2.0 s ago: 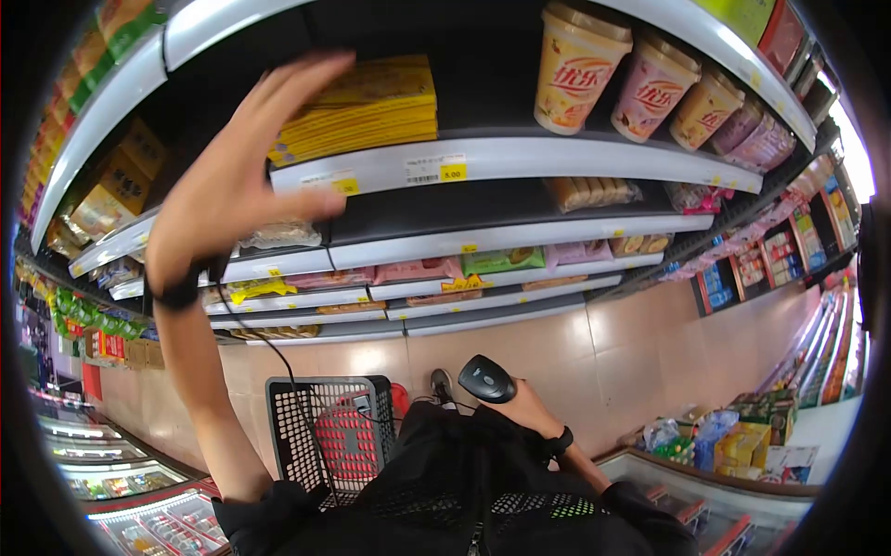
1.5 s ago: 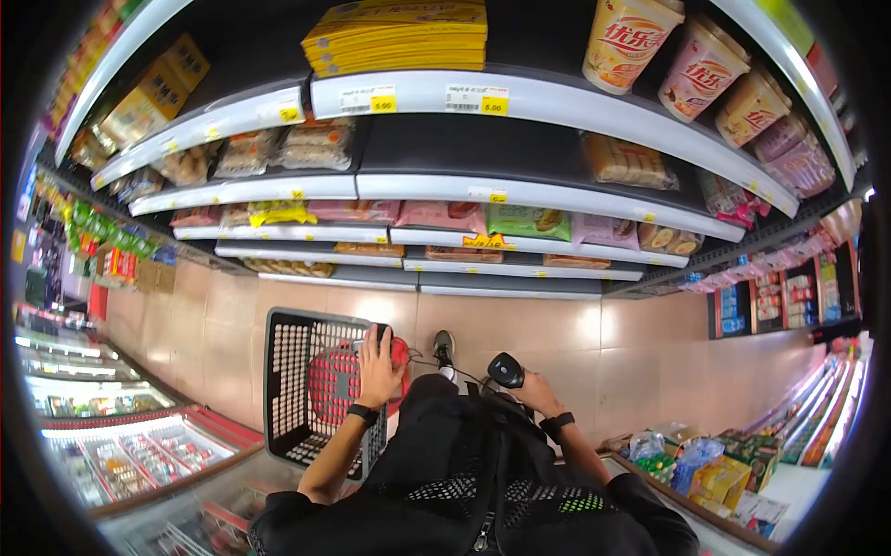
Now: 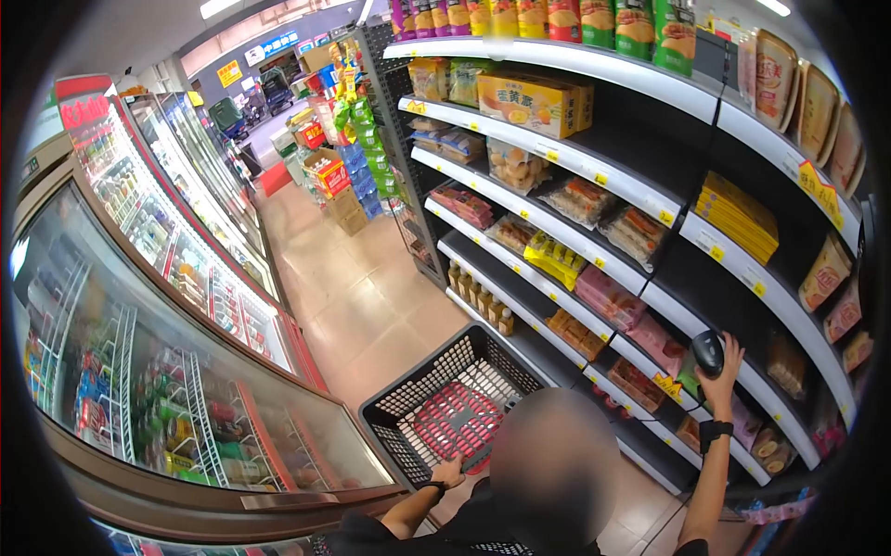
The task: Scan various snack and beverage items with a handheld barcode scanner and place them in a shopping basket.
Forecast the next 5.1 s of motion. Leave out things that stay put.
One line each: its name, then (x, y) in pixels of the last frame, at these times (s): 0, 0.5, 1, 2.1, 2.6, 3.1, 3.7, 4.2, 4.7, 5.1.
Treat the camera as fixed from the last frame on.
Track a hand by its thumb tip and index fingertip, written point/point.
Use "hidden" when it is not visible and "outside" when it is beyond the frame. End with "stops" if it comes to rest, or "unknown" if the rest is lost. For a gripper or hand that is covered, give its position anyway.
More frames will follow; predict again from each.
black handheld barcode scanner: (709, 353) (712, 351) (712, 349) (713, 349) (712, 349) (687, 389) (590, 480) (583, 489) (581, 484) (584, 474)
right hand: (700, 370)/(725, 334) (701, 366)/(725, 332) (703, 365)/(724, 332) (705, 361)/(724, 331) (705, 358)/(726, 329) (673, 405)/(690, 381) (585, 493)/(592, 486) (581, 506)/(587, 497) (578, 505)/(587, 494) (579, 491)/(588, 488)

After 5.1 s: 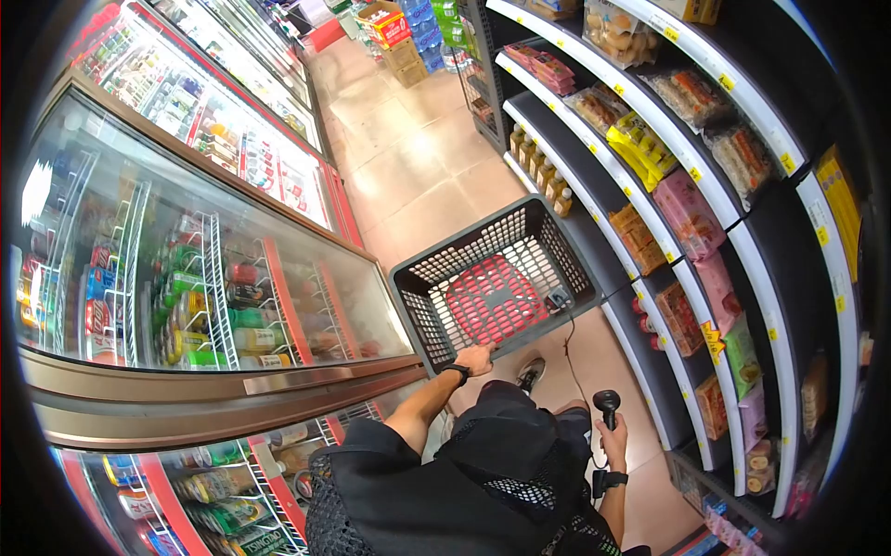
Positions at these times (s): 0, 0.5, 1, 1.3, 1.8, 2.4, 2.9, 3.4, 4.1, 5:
black handheld barcode scanner: (607, 403) (624, 414) (673, 388) (681, 399) (675, 442) (671, 428) (705, 412) (607, 348) (616, 401) (611, 394)
pink snack packet: (718, 292) (718, 292) (718, 292) (718, 292) (713, 303) (728, 321) (662, 352) (535, 330) (520, 293) (521, 273)
left hand: (488, 362)/(495, 346) (495, 365)/(495, 344) (581, 330)/(573, 315) (689, 310)/(705, 293) (716, 322)/(730, 312) (730, 315)/(749, 306) (680, 310)/(694, 347) (531, 290)/(552, 297) (520, 287)/(518, 272) (520, 284)/(528, 254)
right hand: (597, 421)/(605, 420) (615, 431)/(621, 430) (664, 411)/(672, 393) (671, 418)/(678, 407) (661, 455)/(670, 448) (658, 442)/(665, 433) (693, 429)/(698, 411) (613, 378)/(608, 334) (603, 417)/(616, 400) (600, 410)/(610, 395)

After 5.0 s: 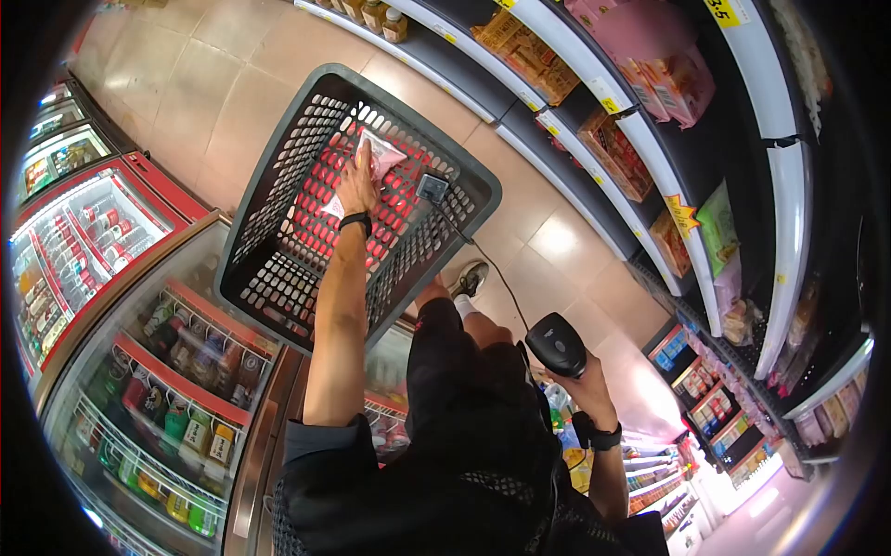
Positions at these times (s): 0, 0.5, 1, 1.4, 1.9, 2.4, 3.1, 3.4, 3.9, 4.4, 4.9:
black handheld barcode scanner: (557, 346) (562, 348) (642, 356) (678, 392) (689, 390) (714, 406) (685, 401) (669, 392) (620, 362) (619, 343) (603, 346)
pink snack packet: (368, 167) (355, 137) (351, 146) stops
green snack packet: (718, 229) (718, 229) (718, 229) (718, 229) (725, 250) (705, 343) (628, 410) (441, 420) (387, 176) (389, 156) (386, 162)
left hand: (374, 182)/(364, 140) (360, 164)/(351, 158) (608, 307)/(605, 286) (701, 258)/(740, 250) (720, 237)/(739, 222) (712, 344)/(711, 309) (624, 403)/(648, 359) (350, 507)/(486, 332) (374, 200)/(366, 157) (388, 196)/(369, 171) (378, 203)/(360, 181)
right hand: (547, 377)/(556, 344) (554, 379)/(569, 337) (627, 380)/(635, 358) (666, 406)/(673, 393) (678, 405)/(687, 387) (704, 424)/(717, 395) (670, 428)/(686, 392) (650, 426)/(664, 387) (610, 392)/(626, 345) (608, 377)/(618, 337) (595, 377)/(606, 337)

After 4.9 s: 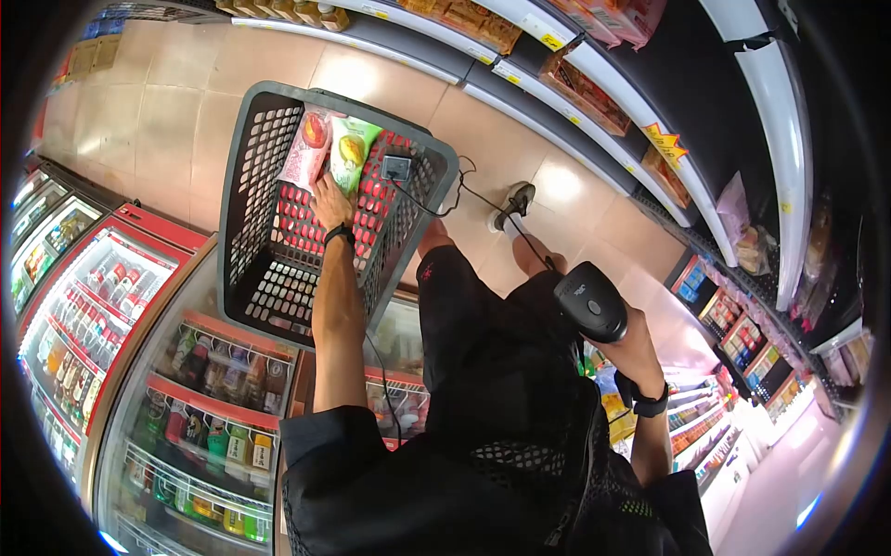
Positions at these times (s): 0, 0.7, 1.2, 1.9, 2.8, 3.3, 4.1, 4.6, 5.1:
black handheld barcode scanner: (590, 302) (574, 297) (566, 299) (652, 308) (691, 364) (683, 374) (549, 361) (531, 351) (501, 373)
purple snack packet: (734, 210) (734, 210) (734, 210) (734, 210) (742, 226) (629, 308) (337, 220) (317, 147) (323, 154)
left hand: (352, 192)/(329, 176) (351, 167)/(344, 179) (356, 165)/(345, 165) (450, 166)/(442, 171) (732, 228)/(761, 219) (642, 323)/(634, 309) (343, 247)/(312, 209) (323, 180)/(292, 150) (338, 249)/(336, 250)
right hand: (586, 337)/(593, 292) (572, 330)/(580, 289) (562, 333)/(570, 291) (638, 344)/(653, 301) (679, 380)/(687, 364) (675, 395)/(685, 363) (553, 388)/(559, 350) (531, 385)/(543, 337) (520, 394)/(524, 358)

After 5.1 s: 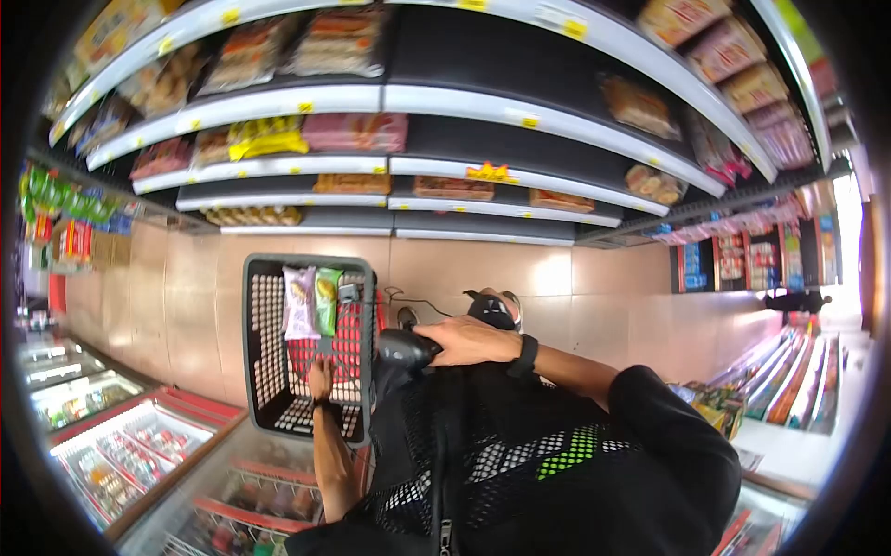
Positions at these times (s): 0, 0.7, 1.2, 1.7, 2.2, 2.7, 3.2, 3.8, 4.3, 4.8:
black handheld barcode scanner: (406, 350) (620, 269) (669, 302) (664, 273) (576, 272) (454, 295) (455, 294) (460, 298) (548, 262) (659, 292)
small cake in clear wrapper: (645, 179) (645, 179) (633, 183) (622, 206) (494, 281) (318, 337) (292, 309) (281, 293) stops
left hand: (328, 357)/(329, 362) (601, 213)/(592, 207) (656, 172)/(644, 164) (636, 202)/(635, 202) (490, 282)/(481, 279) (331, 349)/(329, 346) (275, 312)/(273, 318) (285, 306)/(287, 314) (402, 250)/(400, 252) (671, 193)/(664, 191)
right hand: (430, 363)/(422, 338) (623, 294)/(619, 269) (667, 315)/(667, 305) (665, 289)/(662, 276) (592, 296)/(573, 272) (475, 316)/(452, 292) (467, 317)/(455, 294) (470, 319)/(461, 294) (554, 285)/(550, 262) (655, 306)/(655, 300)

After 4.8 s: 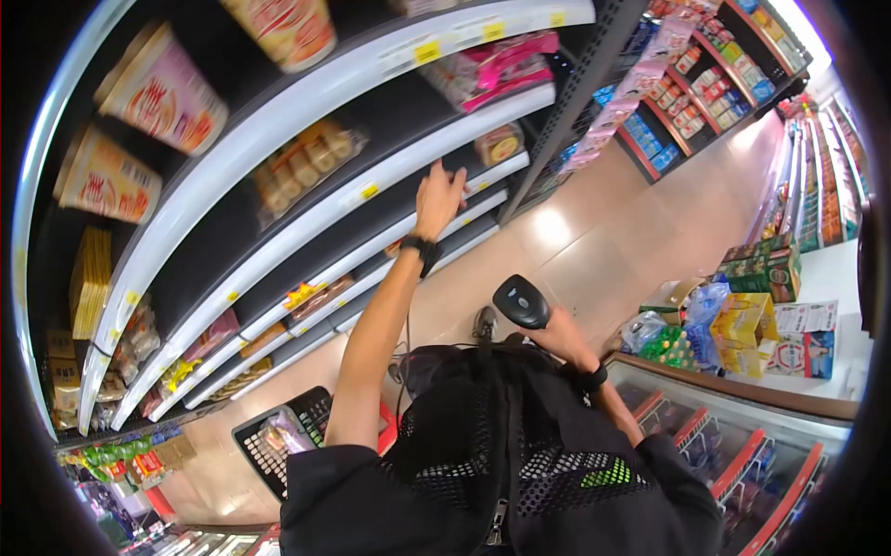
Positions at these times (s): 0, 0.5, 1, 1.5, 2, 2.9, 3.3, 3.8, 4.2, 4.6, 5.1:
black handheld barcode scanner: (522, 303) (563, 295) (476, 304) (384, 424) (351, 399) (339, 425) (339, 416) (363, 384) (396, 357) stops
small cake in clear wrapper: (500, 145) (497, 146) (397, 299) (349, 459) (292, 490) (289, 455) (262, 449) hidden hidden hidden hidden
clear pack of bread rolls: (305, 165) (305, 165) (305, 165) (305, 165) (305, 165) (305, 165) (305, 165) (305, 165) (318, 155) (318, 159) (335, 228)
left hand: (463, 171)/(461, 170) (486, 138)/(477, 136) (359, 311)/(365, 315) (333, 493)/(339, 490) (288, 504)/(287, 500) (287, 467)/(287, 457) (257, 457)/(266, 459) (245, 334)/(241, 326) (325, 191)/(289, 127) (311, 199)/(289, 136) (318, 273)/(298, 226)
right hand: (520, 328)/(525, 313) (561, 317)/(566, 301) (486, 326)/(477, 304) (408, 424)/(381, 419) (369, 413)/(355, 398) (343, 442)/(345, 423) (349, 434)/(342, 413) (374, 405)/(366, 381) (403, 381)/(403, 360) stops

